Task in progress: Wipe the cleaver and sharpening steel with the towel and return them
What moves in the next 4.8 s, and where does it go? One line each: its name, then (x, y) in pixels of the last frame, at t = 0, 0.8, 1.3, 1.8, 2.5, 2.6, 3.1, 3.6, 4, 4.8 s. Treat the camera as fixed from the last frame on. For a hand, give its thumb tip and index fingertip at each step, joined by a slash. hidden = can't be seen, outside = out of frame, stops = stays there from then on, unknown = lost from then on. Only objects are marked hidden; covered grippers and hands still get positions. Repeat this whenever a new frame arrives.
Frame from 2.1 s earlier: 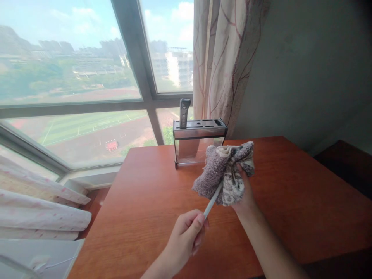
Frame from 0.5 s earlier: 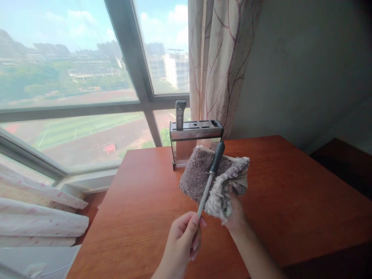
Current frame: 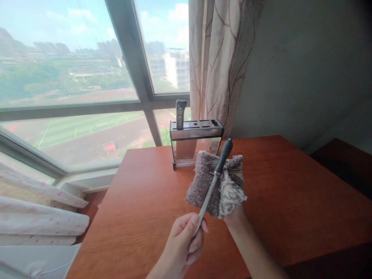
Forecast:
grey patterned towel: (211, 181) (205, 184) (205, 188) (191, 198) (191, 212) (192, 214) (198, 215) (200, 213) (205, 207) (182, 196)
black-handled sharpening steel: (212, 188) (210, 188) (209, 190) (195, 202) (191, 208) (191, 209) (196, 192) (210, 173) (204, 187) (221, 159)
left hand: (198, 215)/(206, 232) (201, 215)/(208, 230) (201, 223)/(200, 233) unknown

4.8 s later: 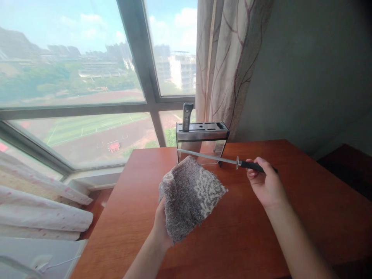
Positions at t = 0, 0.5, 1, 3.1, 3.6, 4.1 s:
grey patterned towel: (189, 196) (184, 187) (186, 194) (185, 201) (185, 203) (186, 204)
black-handled sharpening steel: (228, 161) (210, 195) (191, 202) (246, 65) (222, 72) hidden
left hand: (177, 192)/(185, 196) (170, 185)/(177, 180) (180, 191)/(185, 183) (176, 192)/(186, 190) stops
right hand: (258, 159)/(258, 162) (234, 212)/(230, 204) (216, 211)/(209, 214) outside/(272, 25) (238, 18)/(235, 39) unknown

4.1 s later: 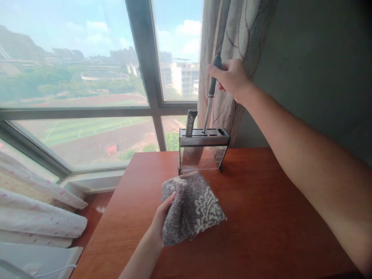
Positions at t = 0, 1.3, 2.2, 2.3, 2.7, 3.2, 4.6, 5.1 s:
grey patterned towel: (191, 207) (190, 206) (215, 211) (217, 209) (216, 204) (241, 210) (258, 199) (258, 199)
black-handled sharpening steel: hidden (204, 129) (207, 127) (207, 127) (207, 127) (207, 127) (210, 126) (235, 127)
metal and clear knife holder: (203, 150) (203, 150) (203, 150) (203, 150) (203, 150) (203, 150) (208, 148) (233, 149)
left hand: (179, 195)/(189, 193) (178, 193)/(188, 194) (193, 195)/(211, 197) (196, 200)/(206, 193) (207, 206)/(198, 189) (226, 197)/(224, 192) (200, 167)/(188, 147) (222, 170)/(210, 147)

